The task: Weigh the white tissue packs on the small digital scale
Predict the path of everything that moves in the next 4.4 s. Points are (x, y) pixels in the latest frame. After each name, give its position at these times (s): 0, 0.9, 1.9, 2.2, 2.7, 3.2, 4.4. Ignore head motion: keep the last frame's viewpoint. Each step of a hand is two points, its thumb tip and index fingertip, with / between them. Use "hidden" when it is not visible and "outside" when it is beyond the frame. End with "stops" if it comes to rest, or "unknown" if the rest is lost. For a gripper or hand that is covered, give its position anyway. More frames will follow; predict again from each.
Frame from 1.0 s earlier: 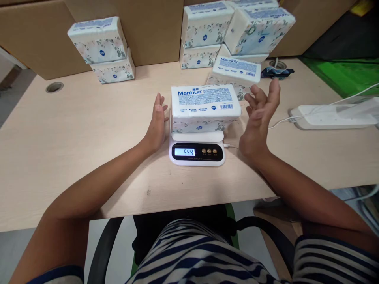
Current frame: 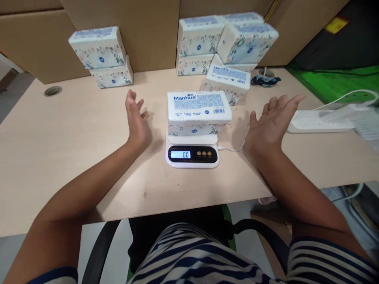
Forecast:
white floral tissue pack: (198, 113) (111, 103) (108, 98) (109, 97) (107, 97) (105, 98) (107, 89)
left hand: (128, 97)/(131, 87) (55, 70)/(97, 78) (108, 114)/(96, 109) (113, 117)/(100, 107) (113, 118)/(101, 108) (113, 118)/(102, 109) (102, 107)/(105, 103)
right hand: (301, 100)/(285, 93) (107, 84)/(117, 84) (112, 111)/(103, 89) (114, 109)/(104, 91) (113, 110)/(103, 90) (111, 110)/(100, 91) (172, 83)/(170, 66)

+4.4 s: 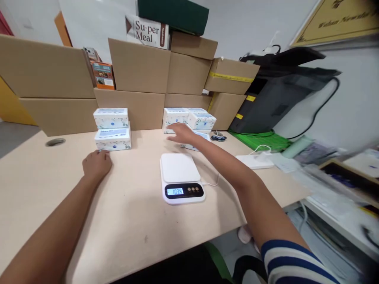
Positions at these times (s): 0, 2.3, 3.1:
right hand: (167, 139)/(164, 128) (210, 158)/(203, 143) (212, 159)/(206, 144)

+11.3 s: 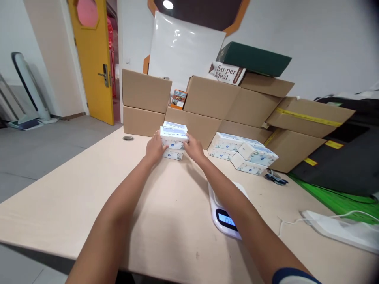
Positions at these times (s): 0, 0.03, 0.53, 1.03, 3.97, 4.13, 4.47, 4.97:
white floral tissue pack: (174, 138) (174, 138) (173, 137) (178, 131) stops
white floral tissue pack: (258, 154) (258, 154) (258, 154) (258, 154) (305, 177) (329, 181) (275, 172) (236, 183)
left hand: (167, 145)/(162, 129) (166, 145)/(161, 130) (164, 154)/(156, 141) (168, 155)/(157, 138) (331, 220)/(285, 164) (356, 204)/(297, 159) (289, 163)/(275, 161) (233, 160)/(228, 165)
right hand: (185, 142)/(186, 134) (185, 142)/(186, 134) (184, 143)/(187, 140) (193, 140)/(196, 134) unknown

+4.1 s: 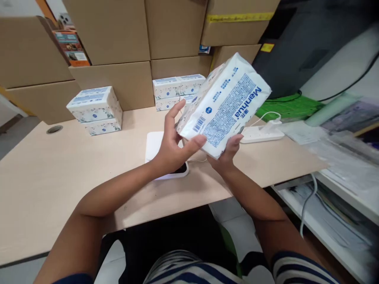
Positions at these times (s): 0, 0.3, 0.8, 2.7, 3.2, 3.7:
white floral tissue pack: (224, 106) (188, 116) (170, 138) stops
left hand: (202, 131)/(181, 99) (167, 109)/(172, 107) (156, 118)/(155, 124) unknown
right hand: (230, 139)/(231, 99) (195, 140)/(216, 107) (179, 143)/(183, 133) (194, 127)/(165, 134) (196, 125)/(169, 134) (212, 123)/(191, 129)

